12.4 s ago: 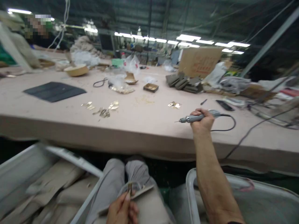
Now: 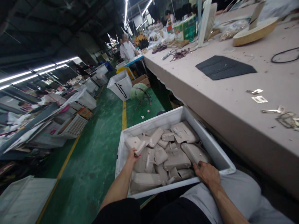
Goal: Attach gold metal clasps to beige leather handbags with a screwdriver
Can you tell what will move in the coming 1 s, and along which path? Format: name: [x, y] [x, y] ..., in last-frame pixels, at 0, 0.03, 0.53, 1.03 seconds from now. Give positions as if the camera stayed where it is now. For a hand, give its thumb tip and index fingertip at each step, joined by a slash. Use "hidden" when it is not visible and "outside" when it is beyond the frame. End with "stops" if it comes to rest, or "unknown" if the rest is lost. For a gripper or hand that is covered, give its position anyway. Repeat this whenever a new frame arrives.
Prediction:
beige leather handbag: [136, 145] [136, 145] [193, 177] outside
right hand: [196, 165]/[200, 168] [196, 165]/[200, 168] [223, 197]/[212, 174] outside

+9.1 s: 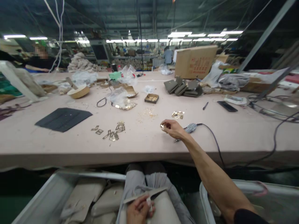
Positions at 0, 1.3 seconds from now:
gold metal clasp: [163, 126] [150, 205]
right hand: [163, 129]/[161, 127] [149, 197]/[149, 195]

